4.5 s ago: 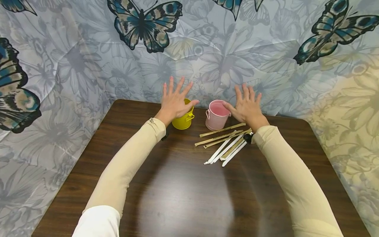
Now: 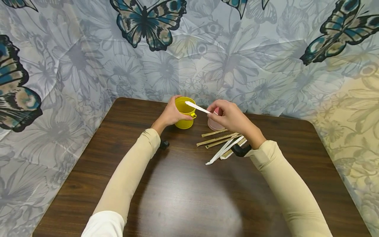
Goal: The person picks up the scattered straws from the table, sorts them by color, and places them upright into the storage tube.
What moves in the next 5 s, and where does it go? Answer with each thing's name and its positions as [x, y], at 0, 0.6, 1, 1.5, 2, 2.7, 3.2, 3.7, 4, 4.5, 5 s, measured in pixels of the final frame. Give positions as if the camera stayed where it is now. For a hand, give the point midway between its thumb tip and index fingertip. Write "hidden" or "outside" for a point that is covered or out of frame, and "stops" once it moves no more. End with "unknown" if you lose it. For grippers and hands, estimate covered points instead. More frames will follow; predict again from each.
white paper-wrapped straw: [207, 111] [189, 91] [180, 92] [177, 100] [175, 107] stops
white paper-wrapped straw: [230, 153] [230, 153] [230, 153] [230, 153] [230, 153] [230, 153] [230, 153] [234, 149] [237, 149] [235, 150] [231, 142]
right hand: [213, 115] [194, 95] [185, 95] [183, 103] [191, 109] [225, 133] [238, 145] [242, 150] [242, 152] [240, 151] [236, 144]

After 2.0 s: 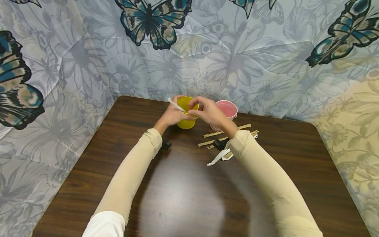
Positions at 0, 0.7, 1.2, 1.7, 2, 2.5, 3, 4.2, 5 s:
white paper-wrapped straw: [229, 157] [229, 157] [229, 157] [239, 151] [241, 151] [238, 152] [234, 144] [210, 97] [187, 89]
right hand: [194, 109] [227, 134] [240, 147] [244, 151] [244, 153] [242, 153] [239, 146] [214, 99] [190, 88]

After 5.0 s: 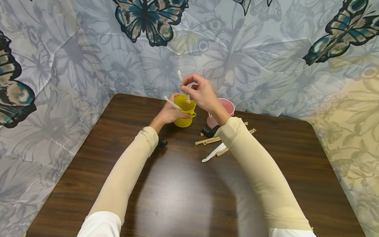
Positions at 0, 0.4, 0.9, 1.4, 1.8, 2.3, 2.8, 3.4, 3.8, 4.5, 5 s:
white paper-wrapped straw: [184, 87] [176, 96] [177, 105] stops
white paper-wrapped straw: [220, 147] [220, 147] [220, 147] [220, 147] [220, 147] [220, 147] [223, 147] [221, 146] [220, 145] [218, 147] [220, 137]
right hand: [187, 86] [179, 97] [183, 99] [201, 115] [217, 131] [229, 140] [234, 144] [232, 144] [231, 143] [229, 144] [228, 138]

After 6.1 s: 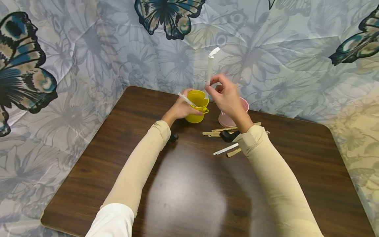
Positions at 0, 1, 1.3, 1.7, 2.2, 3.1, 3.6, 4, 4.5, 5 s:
white paper-wrapped straw: [209, 74] [186, 96] stops
white paper-wrapped straw: [233, 147] [233, 147] [233, 147] [233, 147] [233, 147] [235, 146] [231, 144] [229, 123] [221, 94] [204, 80]
right hand: [212, 85] [206, 98] [214, 106] [231, 128] [241, 139] [241, 145] [236, 143] [234, 125] [225, 98] [208, 84]

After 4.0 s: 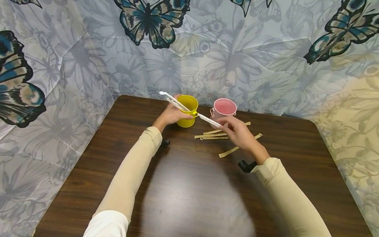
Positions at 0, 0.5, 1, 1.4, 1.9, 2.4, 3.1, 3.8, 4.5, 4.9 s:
white paper-wrapped straw: [217, 124] [208, 97] [190, 85] [184, 92] [179, 105] stops
left hand: [193, 106] [192, 105] [193, 105] [193, 106] [192, 105] [184, 113] [223, 111] [226, 102] [231, 106] [231, 107]
right hand: [223, 126] [212, 101] [195, 88] [188, 93] [191, 101] [210, 119] [237, 145] [242, 153] [243, 149] [242, 150]

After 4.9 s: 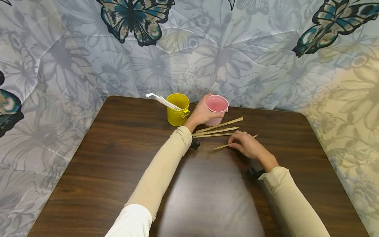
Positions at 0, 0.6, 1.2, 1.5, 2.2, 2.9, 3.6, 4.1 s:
brown paper-wrapped straw: [233, 144] [232, 123] [220, 88] [209, 89] [205, 102] stops
right hand: [235, 146] [236, 126] [223, 90] [214, 91] [218, 102] [225, 134] [223, 140] [231, 134]

